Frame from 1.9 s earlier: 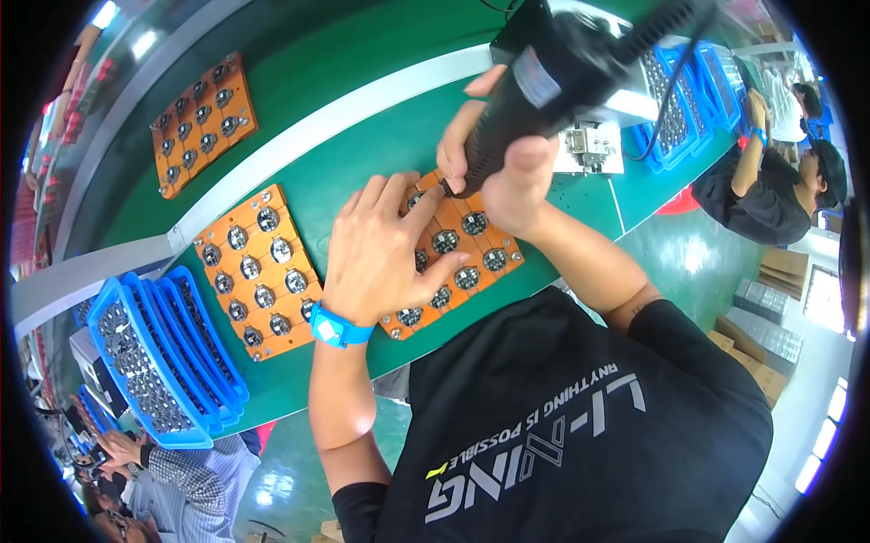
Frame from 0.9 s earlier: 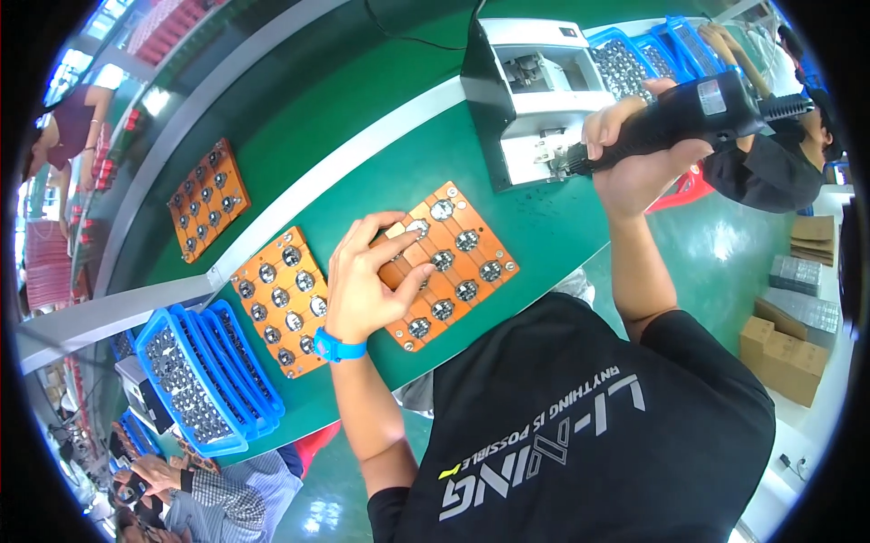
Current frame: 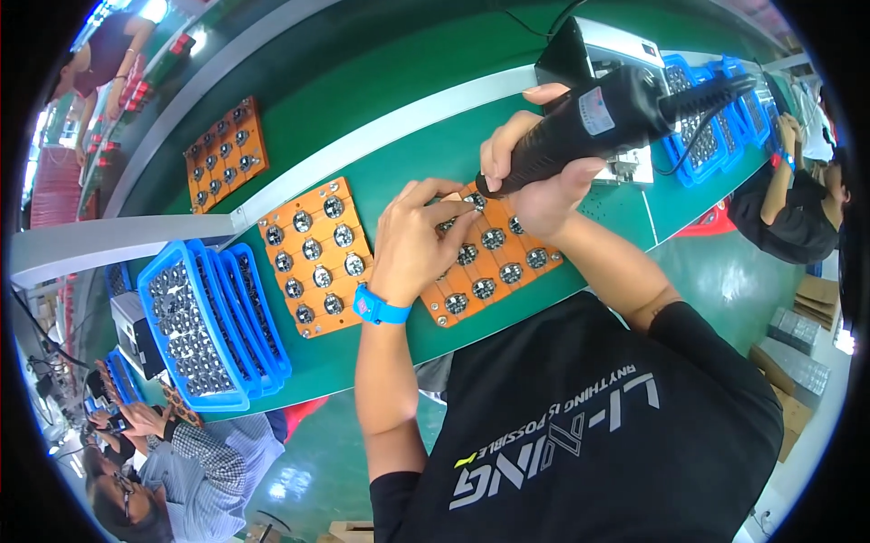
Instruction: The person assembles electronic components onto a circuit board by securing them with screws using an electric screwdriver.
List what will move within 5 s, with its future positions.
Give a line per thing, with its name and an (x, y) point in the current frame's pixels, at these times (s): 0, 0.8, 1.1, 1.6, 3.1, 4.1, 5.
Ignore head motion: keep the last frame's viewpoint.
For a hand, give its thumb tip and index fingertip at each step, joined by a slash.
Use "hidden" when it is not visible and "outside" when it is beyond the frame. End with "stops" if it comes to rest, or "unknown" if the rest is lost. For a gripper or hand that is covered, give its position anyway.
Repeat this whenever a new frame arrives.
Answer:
black electric screwdriver: (574, 130) (529, 130) (587, 107) (748, 167) (535, 128) (526, 139) (599, 161)
left hand: (470, 214)/(469, 204) (473, 219)/(471, 212) (473, 218)/(471, 209) (462, 229)/(464, 208) (449, 231)/(453, 209) (451, 234)/(455, 211) (461, 240)/(463, 215)
right hand: (608, 173)/(524, 88) (521, 182)/(482, 121) (620, 149)/(533, 70) (779, 213)/(732, 110) (551, 168)/(481, 105) (533, 190)/(473, 117) (622, 233)/(530, 99)

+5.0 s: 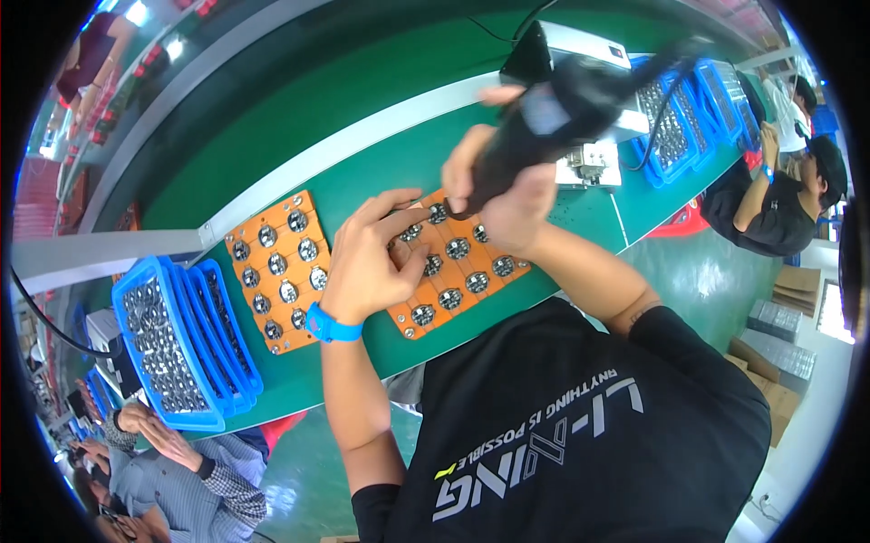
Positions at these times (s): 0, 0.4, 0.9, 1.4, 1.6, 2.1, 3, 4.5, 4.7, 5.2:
black electric screwdriver: (536, 132) (709, 146) (676, 157) (492, 181) (476, 186) (426, 140) (710, 166) (453, 171) (435, 161) (694, 168)
left hand: (421, 239)/(422, 215) (404, 254)/(404, 232) (404, 245)/(405, 229) (410, 241)/(405, 232) (407, 242)/(401, 237) (408, 243)/(404, 237) (403, 245)/(402, 238) (404, 245)/(401, 232) (403, 247)/(403, 238) (397, 242)/(398, 231)
right hand: (561, 176)/(477, 96) (753, 182)/(691, 95) (730, 191)/(652, 107) (541, 234)/(445, 124) (513, 240)/(432, 133) (412, 187)/(388, 134) (749, 208)/(697, 116) (461, 228)/(411, 140) (434, 223)/(395, 135) (750, 218)/(680, 100)

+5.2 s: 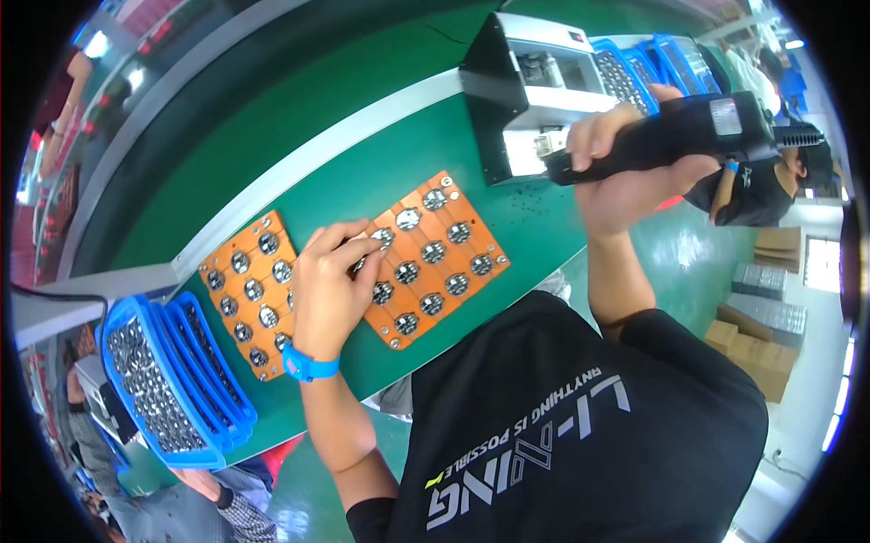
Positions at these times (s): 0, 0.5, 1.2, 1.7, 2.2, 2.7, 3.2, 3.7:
black electric screwdriver: (663, 138) (676, 132) (607, 109) (688, 131) (688, 126) (693, 165) (687, 178) (677, 180)
left hand: (375, 251)/(375, 239) (379, 250)/(377, 242) (380, 249)/(376, 240) (374, 256)/(373, 241) (514, 220)/(528, 179) (523, 217)/(530, 177) (556, 173)/(573, 134) (547, 183)/(567, 152)
right hand: (724, 177)/(642, 76) (713, 164)/(655, 90) (680, 119)/(565, 49) (745, 168)/(679, 76) (719, 172)/(644, 82) (729, 195)/(677, 121) (717, 215)/(673, 135) (706, 215)/(664, 151)

